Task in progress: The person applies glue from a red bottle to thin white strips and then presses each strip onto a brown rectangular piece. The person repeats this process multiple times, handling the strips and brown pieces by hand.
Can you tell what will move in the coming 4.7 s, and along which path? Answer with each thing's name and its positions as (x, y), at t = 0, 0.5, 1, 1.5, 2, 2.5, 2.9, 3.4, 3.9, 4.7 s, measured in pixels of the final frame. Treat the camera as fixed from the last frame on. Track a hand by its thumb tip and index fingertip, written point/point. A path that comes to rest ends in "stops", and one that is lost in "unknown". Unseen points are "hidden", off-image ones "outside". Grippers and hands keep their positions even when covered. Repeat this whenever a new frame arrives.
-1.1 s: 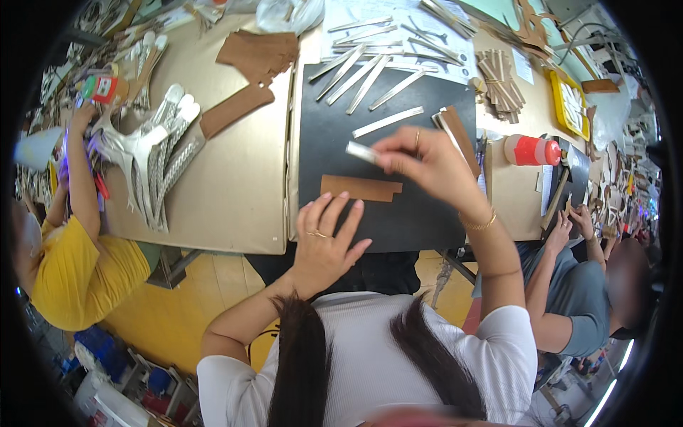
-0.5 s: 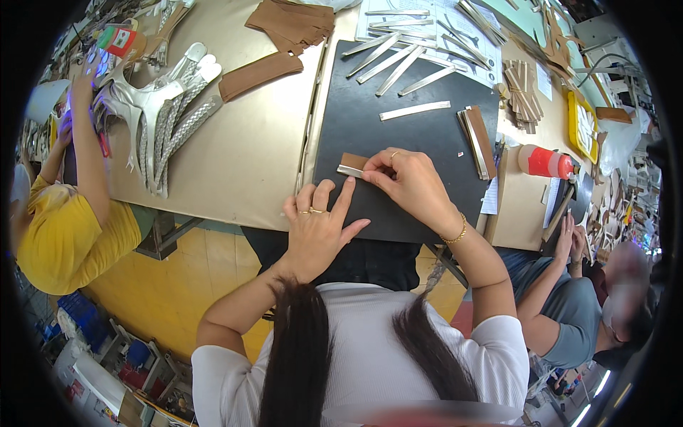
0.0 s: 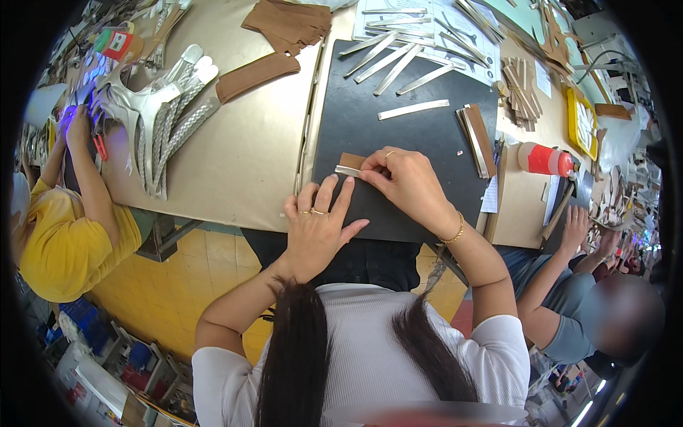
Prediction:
thin white strip: (354, 173) (376, 178) (376, 177) (374, 177) (378, 179) (444, 151) (481, 138) stops
brown rectangular piece: (355, 162) (381, 167) (385, 167) (382, 166) (386, 168) (457, 145) (490, 138) stops
thin white strip: (414, 108) (414, 108) (414, 108) (414, 108) (414, 108) (414, 108) (414, 108) (414, 108) (391, 114) (448, 170)
bunch of brown rectangular pieces: hidden hidden hidden hidden hidden (292, 24) (294, 21) (297, 21) (295, 21) (381, 169)
left hand: (360, 221)/(350, 182) (356, 212)/(353, 175) (363, 210)/(362, 169) (371, 223)/(381, 178) (278, 107)/(272, 84) (264, 28)/(276, 8) (267, 32)/(275, 13) (273, 29)/(273, 19) (261, 34)/(264, 24) (372, 166)/(375, 144)
right hand: (364, 175)/(370, 171) (408, 189)/(410, 183) (409, 183)/(408, 176) (409, 201)/(403, 182) (399, 182)/(409, 162) (462, 179)/(469, 171) (481, 148)/(502, 135) (429, 123)/(435, 105) (409, 119)/(408, 116) (452, 175)/(444, 163)

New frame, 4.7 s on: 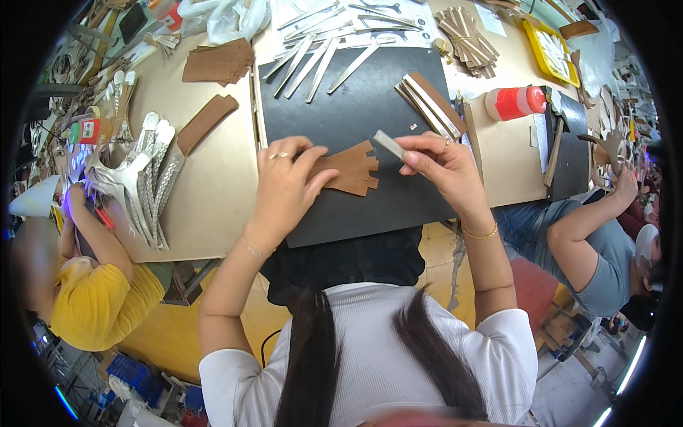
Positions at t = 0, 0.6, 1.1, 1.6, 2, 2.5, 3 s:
thin white strip: (397, 149) (320, 183) (318, 184) (334, 181) (336, 180) (332, 181) (337, 179)
left hand: (327, 170)/(322, 149) (333, 224)/(317, 193) (334, 226)/(317, 194) (330, 225)/(316, 194) (337, 221)/(320, 184) (343, 222)/(334, 182) (315, 199)/(308, 182)
right hand: (404, 153)/(395, 144) (328, 175)/(337, 175) (329, 178)/(336, 174) (350, 173)/(356, 168) (369, 169)/(376, 166) (368, 171)/(375, 167) (369, 195)/(358, 177)

